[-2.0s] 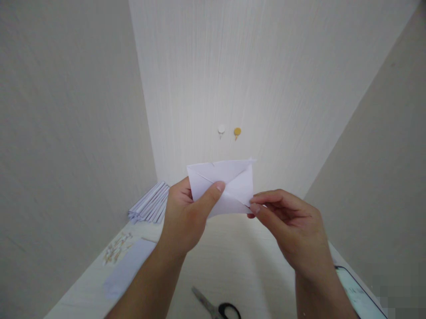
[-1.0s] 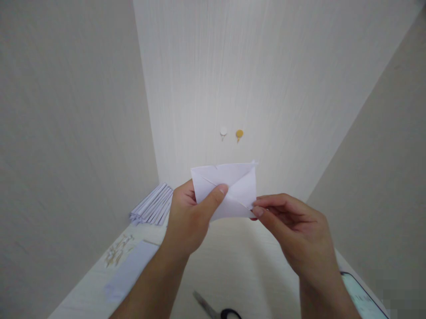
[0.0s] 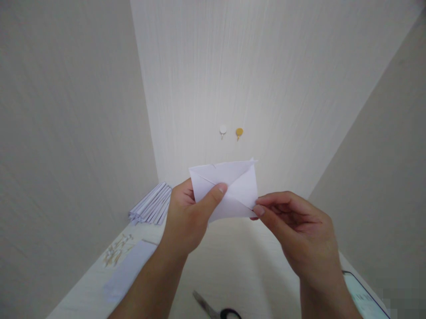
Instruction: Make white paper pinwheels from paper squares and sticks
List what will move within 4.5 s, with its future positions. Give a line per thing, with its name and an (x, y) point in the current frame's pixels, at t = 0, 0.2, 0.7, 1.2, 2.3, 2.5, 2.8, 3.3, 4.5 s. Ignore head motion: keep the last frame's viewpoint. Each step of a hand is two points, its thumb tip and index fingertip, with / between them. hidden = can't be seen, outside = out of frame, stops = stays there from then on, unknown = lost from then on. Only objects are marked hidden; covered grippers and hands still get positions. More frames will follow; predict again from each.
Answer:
white paper square with diagonal cuts: (225, 190) (226, 190) (226, 191) (225, 190) (226, 188) (226, 189) (226, 190) (228, 194) (235, 187)
left hand: (230, 183)/(226, 185) (230, 183)/(226, 184) (231, 183)/(226, 183) (232, 183)/(227, 183) (228, 183)/(226, 183) (230, 183)/(226, 183) (229, 183)/(226, 183) (231, 186)/(228, 189) (238, 187)/(236, 189)
right hand: (254, 208)/(257, 205) (254, 207)/(257, 205) (254, 207)/(260, 203) (253, 208)/(258, 203) (255, 208)/(258, 208) (255, 209)/(259, 207) (254, 208)/(261, 202) (253, 208)/(262, 196) (259, 195)/(263, 194)

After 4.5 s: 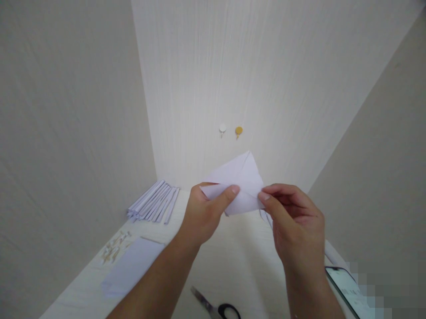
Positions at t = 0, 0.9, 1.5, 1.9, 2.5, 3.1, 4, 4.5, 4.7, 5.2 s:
white paper square with diagonal cuts: (237, 184) (231, 185) (230, 186) (229, 184) (229, 186) stops
left hand: (241, 185)/(238, 186) (234, 183)/(230, 181) (235, 183)/(230, 184) (235, 183)/(230, 183) (237, 184)/(231, 185) (239, 184)/(233, 186) stops
right hand: (261, 193)/(265, 191) (260, 213)/(254, 208) (257, 208)/(254, 206) (259, 206)/(255, 202) (258, 208)/(257, 205) (260, 205)/(264, 206) (259, 206)/(262, 207) (259, 206)/(262, 205) stops

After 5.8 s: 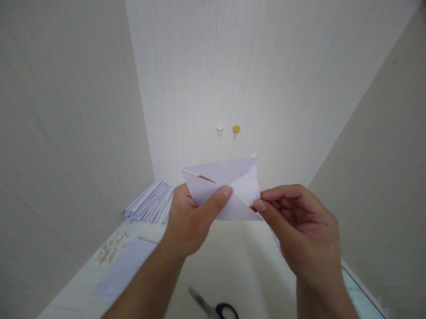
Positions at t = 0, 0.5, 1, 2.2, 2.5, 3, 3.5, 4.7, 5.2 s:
white paper square with diagonal cuts: (224, 187) (224, 186) (224, 187) (227, 191) (236, 205) (236, 189) (225, 187) stops
left hand: (232, 184)/(229, 186) (232, 184)/(228, 185) (231, 183)/(228, 185) (233, 187)/(229, 185) (239, 205)/(237, 207) (234, 192)/(225, 177) (228, 187)/(224, 187) (233, 189)/(225, 183) (232, 187)/(223, 180)
right hand: (255, 203)/(263, 200) (255, 205)/(260, 199) (253, 206)/(255, 204) (250, 208)/(259, 197) (258, 204)/(260, 187) (260, 193)/(263, 189) (256, 209)/(245, 200) (254, 212)/(254, 210) (256, 210)/(255, 208)

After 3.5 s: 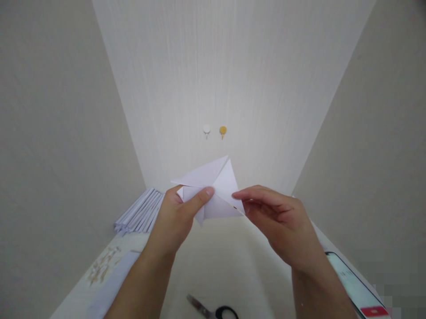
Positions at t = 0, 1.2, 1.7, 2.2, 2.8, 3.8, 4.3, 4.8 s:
left hand: (215, 187)/(213, 188) (219, 189)/(213, 184) (219, 187)/(211, 181) (221, 187)/(212, 180) (220, 185)/(212, 179) (221, 186)/(214, 185) stops
right hand: (245, 205)/(233, 199) (243, 209)/(241, 207) (244, 207)/(242, 205) (245, 203)/(248, 202) (245, 205)/(245, 202) (244, 201)/(246, 200) (243, 203)/(246, 200) (242, 199)/(252, 197)

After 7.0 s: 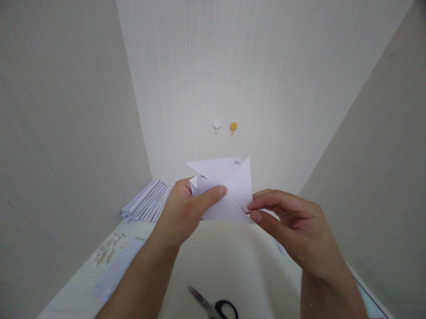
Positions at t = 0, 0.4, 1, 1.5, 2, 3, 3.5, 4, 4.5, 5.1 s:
white paper square with diagonal cuts: (223, 189) (223, 189) (224, 189) (224, 189) (229, 209) hidden hidden hidden hidden hidden
black-handled scissors: (212, 308) (212, 308) (212, 308) (212, 308) (212, 308) (212, 308) (212, 308) (213, 309) outside hidden
left hand: (229, 187)/(225, 188) (229, 188)/(224, 193) (230, 187)/(225, 190) (229, 188)/(224, 193) (233, 205)/(220, 218) unknown
right hand: (250, 212)/(248, 210) (248, 210)/(248, 211) (247, 209)/(249, 208) (248, 208)/(250, 208) (264, 204)/(272, 196) unknown

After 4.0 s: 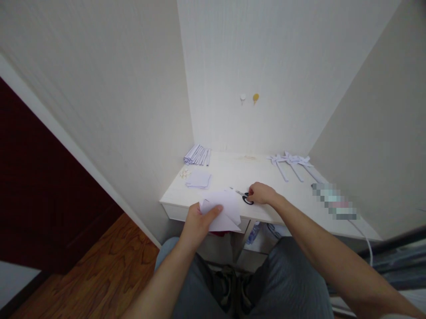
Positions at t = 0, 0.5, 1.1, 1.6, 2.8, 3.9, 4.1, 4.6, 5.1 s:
white paper square with diagonal cuts: (222, 209) (223, 184) (226, 173) (222, 171) (216, 172) (238, 197) (245, 204) (248, 189) (243, 185)
black-handled scissors: (244, 195) (259, 206) (270, 203) (275, 216) (271, 220) (290, 178) (284, 179) (292, 177) (284, 187)
left hand: (224, 205)/(222, 206) (226, 180)/(223, 175) (231, 170)/(227, 164) (229, 169)/(223, 156) (226, 169)/(219, 162) (245, 189)/(240, 188) (251, 201)/(248, 202) (245, 189)/(240, 183) (249, 186)/(245, 180)
right hand: (245, 196)/(246, 192) (253, 203)/(257, 207) (275, 211)/(264, 209) (273, 232)/(278, 226) (272, 235)/(282, 239) (275, 195)/(278, 191) (266, 198)/(274, 190) (272, 187)/(284, 186) (266, 190)/(278, 192)

